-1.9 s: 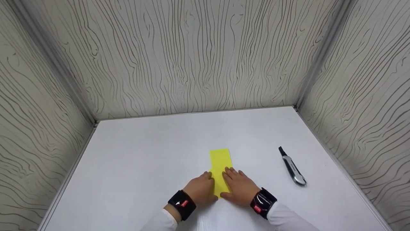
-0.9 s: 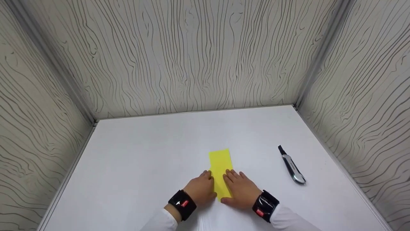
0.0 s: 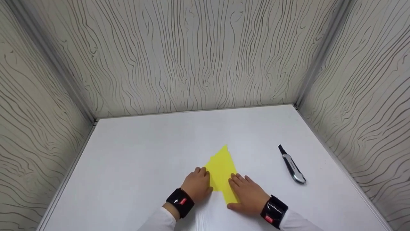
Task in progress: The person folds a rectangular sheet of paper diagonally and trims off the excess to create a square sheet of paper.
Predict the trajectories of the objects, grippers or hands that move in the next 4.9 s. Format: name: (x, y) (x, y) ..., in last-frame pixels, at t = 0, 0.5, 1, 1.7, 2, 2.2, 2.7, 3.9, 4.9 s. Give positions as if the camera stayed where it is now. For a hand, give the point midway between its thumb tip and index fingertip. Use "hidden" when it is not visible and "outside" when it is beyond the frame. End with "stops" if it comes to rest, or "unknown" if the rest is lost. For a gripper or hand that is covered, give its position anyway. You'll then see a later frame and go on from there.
narrow yellow paper strip: (229, 179) (242, 170) (252, 164) (254, 164) (251, 168) stops
large yellow paper sheet: (215, 175) (218, 174) (218, 173) (219, 172) (219, 172) (219, 171) (219, 172) (223, 170) (224, 161)
left hand: (215, 186) (215, 187) (212, 191) (209, 192) (212, 192) (212, 192) (213, 191) (211, 174) (223, 176)
right hand: (232, 198) (245, 188) (256, 180) (252, 179) (240, 179) (237, 178) (234, 176) (235, 167) (241, 164)

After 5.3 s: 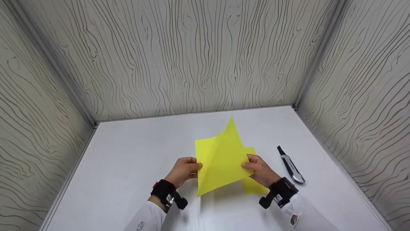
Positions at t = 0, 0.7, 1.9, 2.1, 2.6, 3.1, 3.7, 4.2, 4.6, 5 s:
large yellow paper sheet: (220, 162) (210, 168) (210, 173) stops
left hand: (208, 170) (192, 170) (197, 171) (202, 175) (214, 178) (213, 180) (208, 187) (199, 200) (192, 210) (190, 214)
right hand: (242, 167) (240, 184) (238, 188) (235, 184) (224, 182) (219, 182) (221, 177) (227, 168) (229, 164) (230, 164)

